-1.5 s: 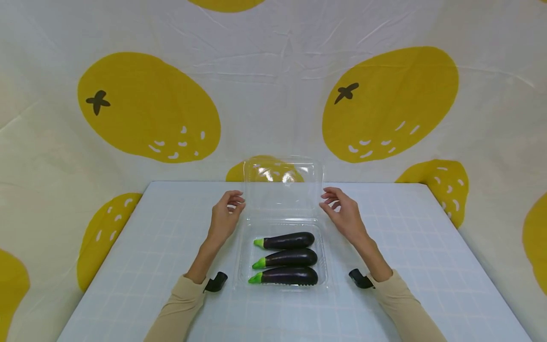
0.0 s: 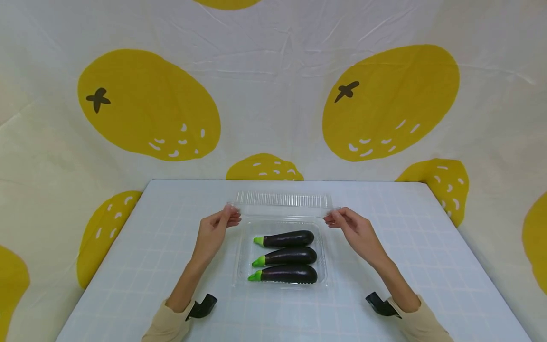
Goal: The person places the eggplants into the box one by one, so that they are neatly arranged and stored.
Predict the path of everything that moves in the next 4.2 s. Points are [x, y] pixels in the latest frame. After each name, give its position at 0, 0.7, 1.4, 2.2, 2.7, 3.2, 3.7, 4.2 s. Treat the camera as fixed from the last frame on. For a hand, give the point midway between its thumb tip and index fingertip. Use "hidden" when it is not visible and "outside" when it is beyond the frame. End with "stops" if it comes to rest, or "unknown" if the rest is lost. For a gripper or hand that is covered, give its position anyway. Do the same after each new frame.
clear plastic clamshell box: [281, 233] [283, 244] stops
left hand: [233, 211] [235, 227] [236, 237] [237, 243] [235, 260] [236, 279] stops
right hand: [331, 219] [333, 233] [329, 242] [329, 248] [331, 268] [330, 283] stops

